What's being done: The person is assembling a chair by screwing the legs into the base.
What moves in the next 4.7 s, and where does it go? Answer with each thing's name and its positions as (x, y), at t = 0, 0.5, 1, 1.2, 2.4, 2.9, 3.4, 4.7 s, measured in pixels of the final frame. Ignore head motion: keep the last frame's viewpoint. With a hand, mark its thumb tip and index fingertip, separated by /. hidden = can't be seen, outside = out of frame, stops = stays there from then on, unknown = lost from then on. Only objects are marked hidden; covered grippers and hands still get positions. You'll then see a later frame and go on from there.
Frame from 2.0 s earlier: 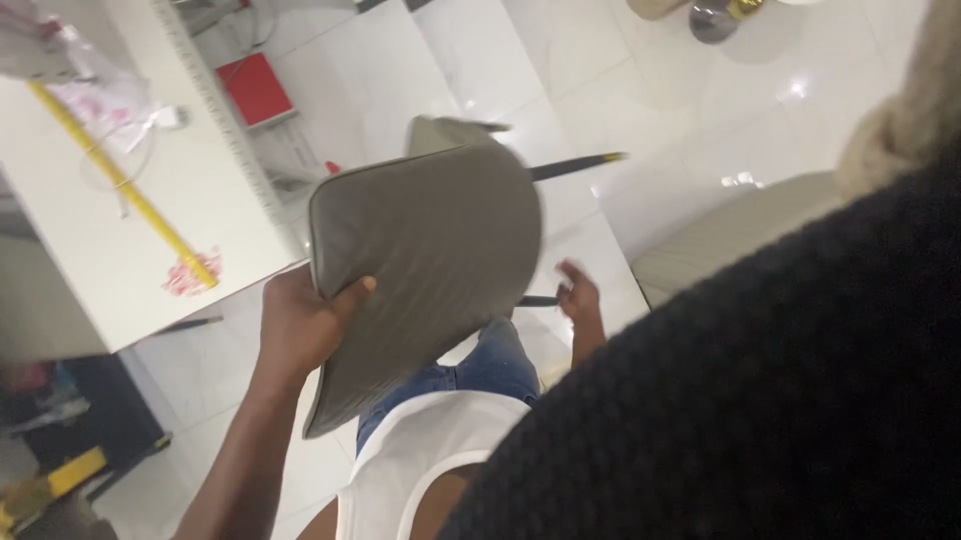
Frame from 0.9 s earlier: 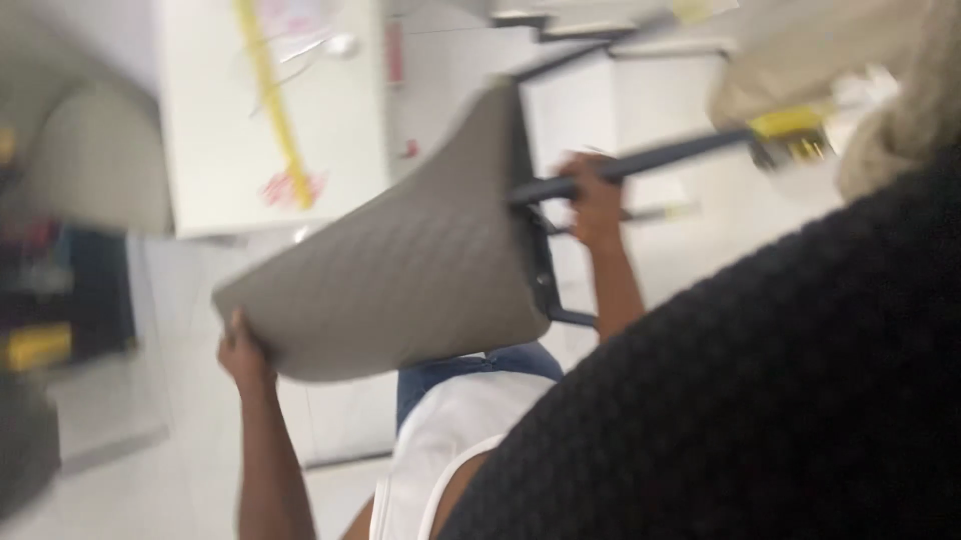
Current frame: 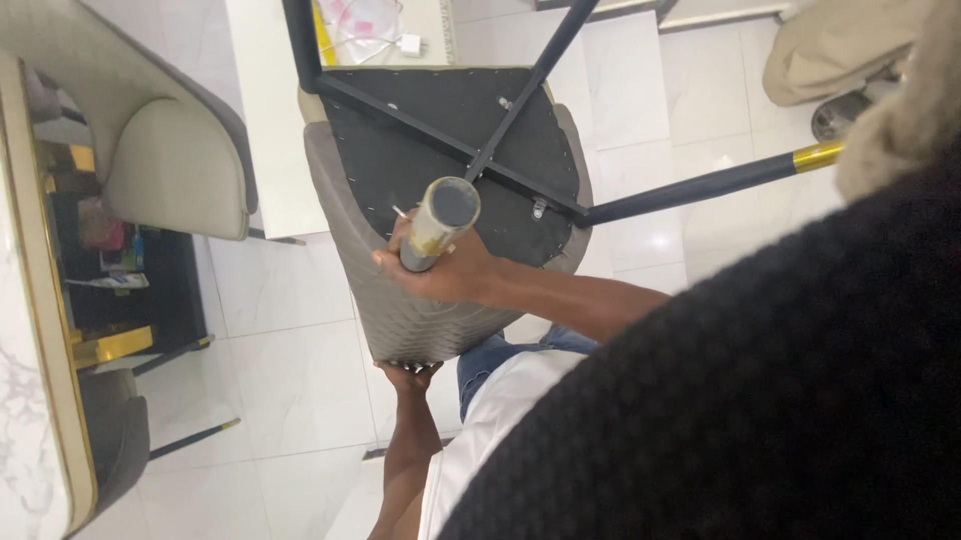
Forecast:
grey padded chair with black and gold legs: (463, 180) (453, 189) (436, 166) (441, 167) (463, 179) (465, 188) (464, 197) (455, 198)
small silver hex key: (399, 212) (369, 270) (374, 269) (389, 272) (415, 293) (431, 170) (529, 127) (483, 194)
left hand: (368, 364)/(397, 351) (396, 342)/(422, 331) (424, 311)/(451, 300) (433, 293)/(458, 283) (469, 230)/(450, 195) (458, 234)/(455, 199) (461, 237)/(460, 205) (465, 212)/(462, 195)
right hand: (378, 262)/(393, 261) (364, 314)/(383, 305) (376, 305)/(387, 298) (390, 313)/(393, 304) (439, 307)/(425, 302) (443, 184)/(405, 168) (524, 126)/(521, 128) (483, 190)/(483, 198)

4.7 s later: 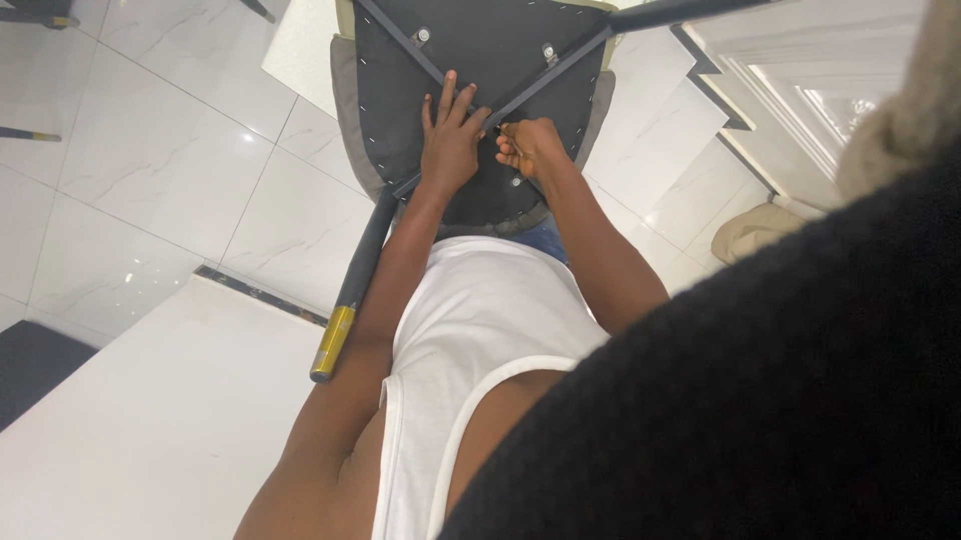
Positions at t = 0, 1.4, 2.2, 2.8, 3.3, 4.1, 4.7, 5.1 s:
grey padded chair with black and gold legs: (480, 112) (479, 111) (474, 102) (477, 103) (479, 104) (463, 99) stops
small silver hex key: (502, 129) (552, 114) (549, 40) (575, 12) (569, 24) (418, 19) stops
right hand: (505, 125)/(499, 132) (546, 85)/(540, 81) (552, 35)/(547, 31) (581, 0)/outside outside (422, 24)/(420, 22) (418, 16)/(416, 17) (425, 16)/(419, 18)

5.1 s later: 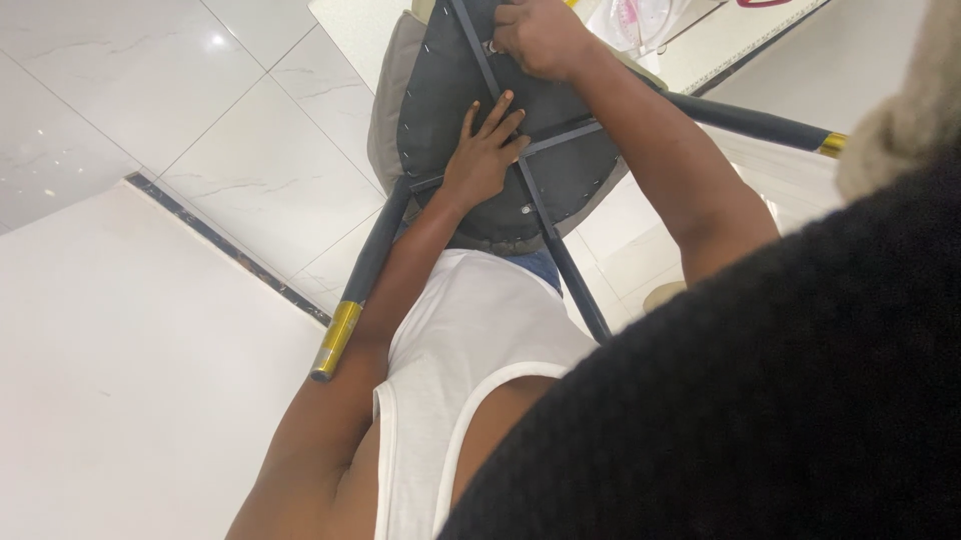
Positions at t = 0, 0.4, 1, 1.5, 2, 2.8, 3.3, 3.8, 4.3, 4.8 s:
small silver hex key: (494, 46) (494, 48) (500, 56) (497, 66) (495, 66) (496, 44) (495, 47) (486, 50) (488, 55) (489, 59)
left hand: (509, 155)/(524, 148) (511, 157)/(523, 147) (506, 160)/(522, 149) (501, 163)/(523, 151) (510, 162)/(518, 145) (511, 161)/(507, 112) stops
right hand: (506, 47)/(499, 46) (503, 49)/(499, 47) (504, 63)/(509, 54) (512, 81)/(510, 74) (507, 82)/(505, 73) (503, 42)/(497, 37) (495, 46)/(501, 40) (497, 43)/(496, 50) (499, 54)/(494, 52) (480, 60)/(485, 60)

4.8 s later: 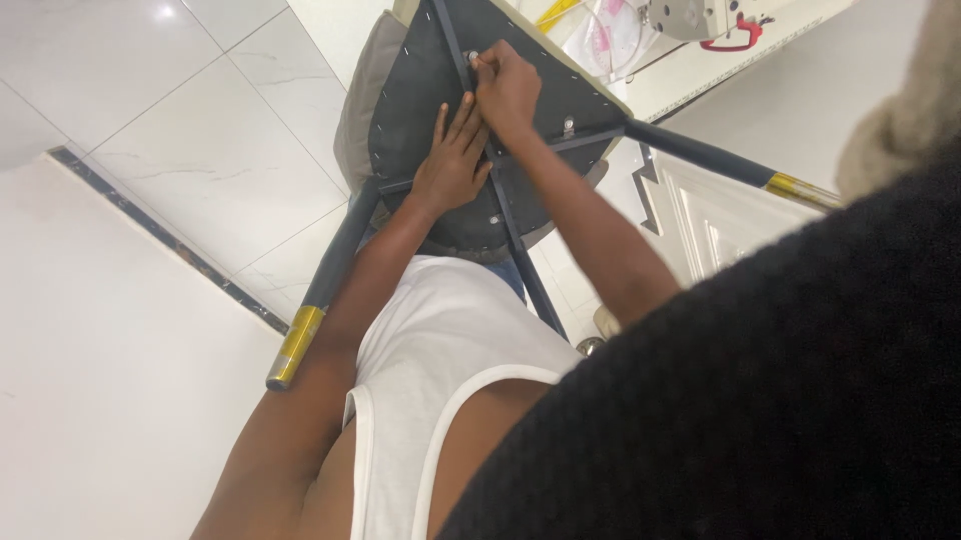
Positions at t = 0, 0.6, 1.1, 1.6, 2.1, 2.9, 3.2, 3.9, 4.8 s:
small silver hex key: (478, 62) (477, 51) (475, 55) (475, 56) (475, 56) (469, 57) (472, 57) (466, 54) (492, 86)
left hand: (490, 164)/(490, 113) (488, 163)/(487, 107) (488, 164)/(488, 111) (490, 167)/(486, 113) (485, 167)/(486, 116) (485, 168)/(482, 117) (485, 167)/(482, 116) (484, 168)/(481, 116) (480, 175)/(474, 127)
right hand: (468, 61)/(474, 62) (487, 36)/(489, 35) (481, 53)/(480, 53) (478, 61)/(480, 61) (479, 64)/(478, 67) (478, 50)/(476, 50) (473, 51)/(472, 52) (476, 57)/(472, 58) (464, 80)/(459, 78)

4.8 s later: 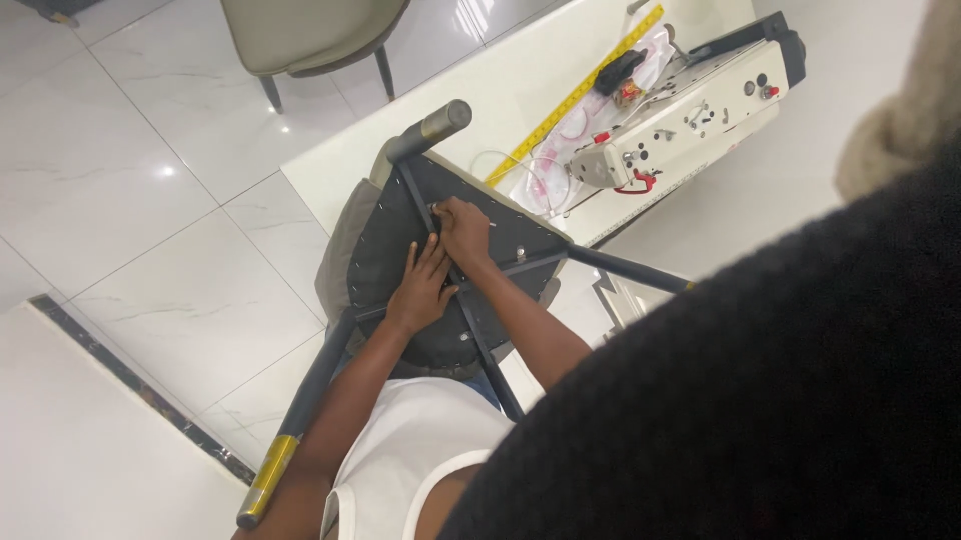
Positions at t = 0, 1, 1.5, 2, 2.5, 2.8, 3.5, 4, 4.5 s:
grey padded chair with black and gold legs: (451, 270) (453, 262) (450, 270) (451, 271) (459, 269) (451, 264) (489, 273) (450, 259) (479, 262)
small silver hex key: (463, 219) (444, 199) (449, 206) (520, 257) (494, 284) (480, 288) (480, 328) (453, 322) (445, 296)
left hand: (456, 290)/(449, 251) (460, 286)/(454, 244) (458, 285)/(453, 242) (453, 282)/(451, 242) (443, 278)/(443, 250) (442, 286)/(441, 268) (434, 361)/(439, 340) (395, 339)/(401, 304) (391, 323)/(366, 298)
right hand: (440, 215)/(436, 214) (448, 205)/(447, 202) (447, 203)/(449, 201) (524, 247)/(520, 246) (494, 284)/(491, 284) (489, 284)/(484, 287) (480, 327)/(475, 327) (448, 323)/(451, 322) (427, 296)/(428, 294)

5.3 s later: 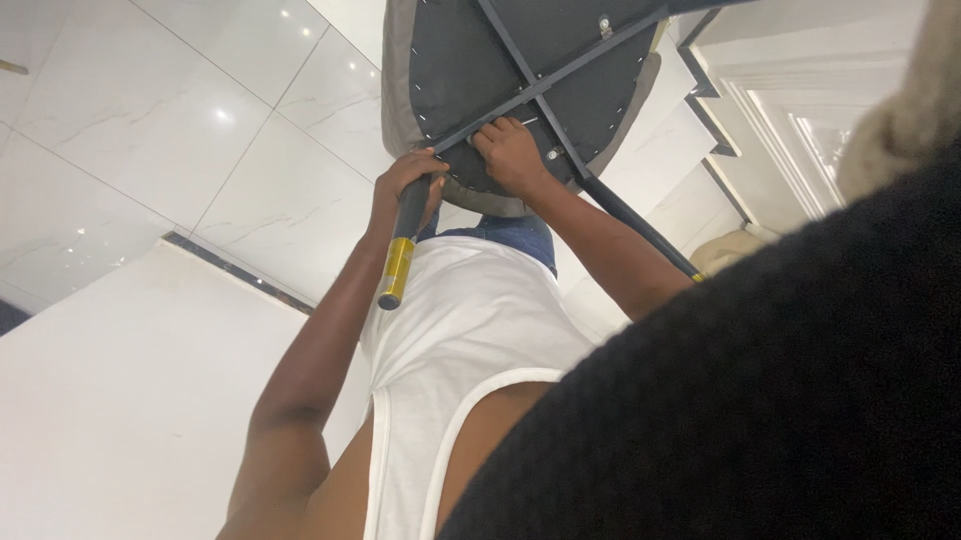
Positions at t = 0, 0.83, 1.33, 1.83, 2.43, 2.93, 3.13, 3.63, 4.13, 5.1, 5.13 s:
small silver hex key: (522, 125) (480, 150) (486, 139) (482, 138) (474, 136) (472, 143) (468, 147) (471, 151) (480, 156) (523, 143) (525, 141)

